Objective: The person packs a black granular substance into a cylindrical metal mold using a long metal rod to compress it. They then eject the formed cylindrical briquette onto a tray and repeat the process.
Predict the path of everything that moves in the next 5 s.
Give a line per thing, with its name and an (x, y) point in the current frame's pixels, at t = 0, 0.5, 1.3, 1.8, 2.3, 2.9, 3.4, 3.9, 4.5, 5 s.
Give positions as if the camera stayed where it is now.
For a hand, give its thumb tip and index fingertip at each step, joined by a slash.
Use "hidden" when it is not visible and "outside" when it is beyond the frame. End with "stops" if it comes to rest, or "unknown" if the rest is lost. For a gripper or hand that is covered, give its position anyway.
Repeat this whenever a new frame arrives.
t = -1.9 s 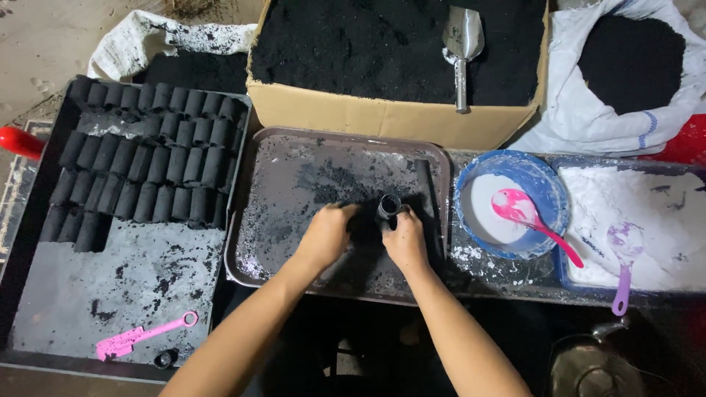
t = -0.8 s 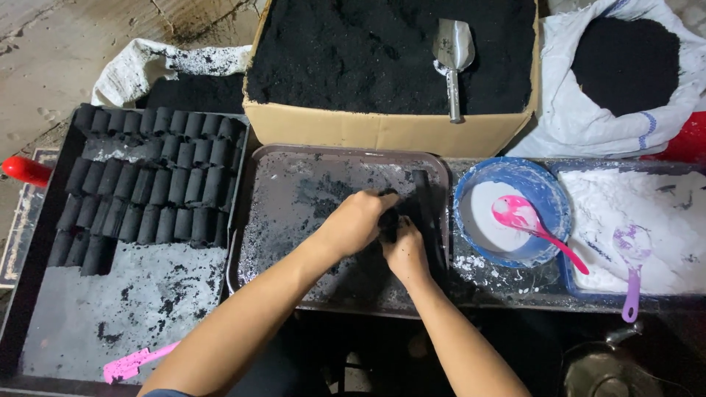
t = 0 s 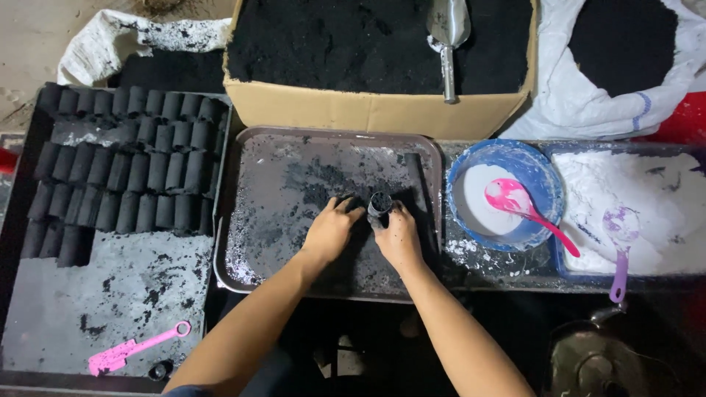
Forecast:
left hand: (347, 225)/(361, 210) (335, 219)/(351, 202) (360, 199)/(382, 187) (361, 197)/(379, 187) (381, 200)/(380, 173) (376, 198)/(368, 190) (382, 225)/(382, 192) (371, 224)/(377, 194) (365, 224)/(369, 192) (366, 226)/(370, 197)
right hand: (375, 216)/(383, 205) (376, 219)/(384, 211) (376, 216)/(385, 205) (375, 215)/(385, 208) (379, 215)/(384, 208) (380, 217)/(384, 206) (382, 219)/(386, 207) (391, 208)/(406, 195) (380, 198)/(388, 188) (382, 192)/(386, 192)

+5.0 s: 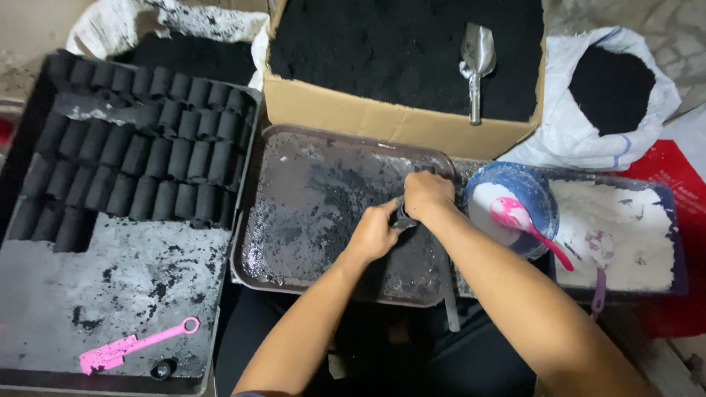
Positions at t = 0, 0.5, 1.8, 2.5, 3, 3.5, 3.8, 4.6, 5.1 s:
cylindrical metal mold: (403, 216) (413, 213) (417, 215) (413, 211) stops
long metal rod: (443, 258) (443, 241) (473, 191) (588, 222) (543, 215) (518, 191) (507, 154) (494, 170) (485, 178)
left hand: (402, 230)/(406, 203) (408, 235)/(413, 203) (439, 221)/(433, 209) (428, 216)/(422, 212) (425, 217)/(418, 214) (427, 214)/(420, 211) (426, 214)/(419, 212) (429, 206)/(420, 206) (429, 205)/(421, 203)
right hand: (417, 200)/(419, 199) (448, 278)/(441, 272) (468, 181)/(468, 193) (603, 172)/(576, 221) (542, 171)/(517, 219) (510, 150)/(495, 191) (494, 122)/(497, 141) (472, 123)/(468, 147) (457, 135)/(453, 156)

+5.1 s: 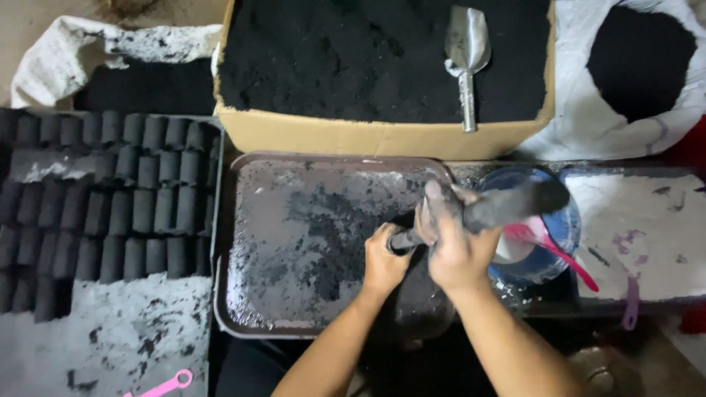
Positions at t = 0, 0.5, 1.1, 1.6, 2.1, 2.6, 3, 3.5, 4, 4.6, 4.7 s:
long metal rod: (474, 216) (476, 241) (504, 228) (486, 216) (503, 250) (486, 240) (562, 328) (530, 319) (503, 289) (501, 228) (502, 226)
right hand: (424, 192)/(420, 221) (410, 230)/(418, 251) (428, 216)/(434, 253) (409, 212)/(412, 233) (431, 219)/(431, 239) (420, 206)/(411, 254) (510, 264)/(501, 309) (465, 263)/(458, 293) (430, 236)/(414, 272) (416, 211)/(422, 242) (416, 210)/(421, 243)

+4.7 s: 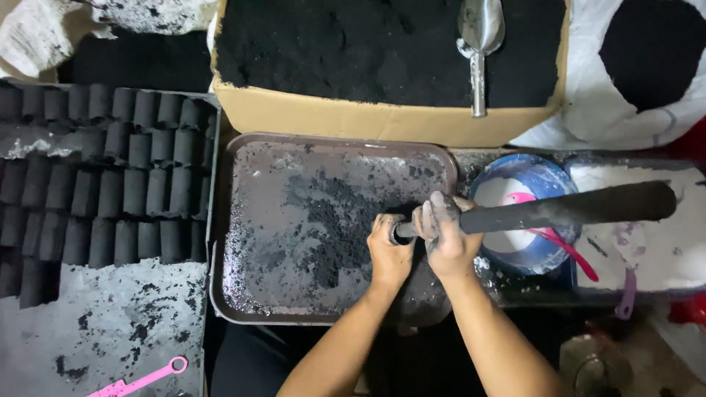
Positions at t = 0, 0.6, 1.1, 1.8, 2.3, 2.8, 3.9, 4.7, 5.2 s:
long metal rod: (518, 216) (500, 270) (531, 263) (539, 220) (510, 201) (519, 215) (530, 220) (517, 220) (514, 222)
left hand: (416, 225)/(407, 229) (409, 220)/(409, 224) (425, 245)/(414, 241) (422, 241)/(417, 241) (420, 237)/(415, 236) (420, 231)/(410, 235) (427, 247)/(415, 243) (423, 239)/(412, 238) (417, 227)/(404, 229)
right hand: (427, 198)/(431, 232) (420, 215)/(417, 248) (451, 223)/(448, 266) (453, 201)/(457, 237) (420, 198)/(418, 227) (416, 192)/(415, 228) (437, 211)/(441, 217) (424, 200)/(426, 200) (419, 202)/(422, 222)

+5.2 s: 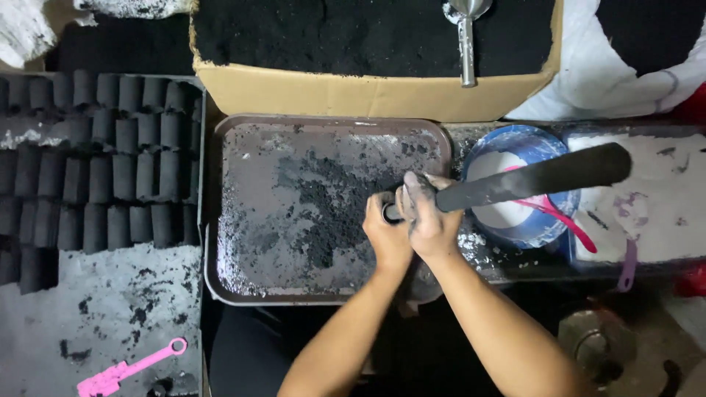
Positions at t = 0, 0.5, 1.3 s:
long metal rod: (502, 186) (521, 183) (507, 194)
left hand: (408, 201)/(395, 204) (415, 232)/(407, 225) (411, 225)/(398, 223)
right hand: (406, 172)/(408, 192) (407, 183)/(417, 227) (419, 192)/(418, 194)

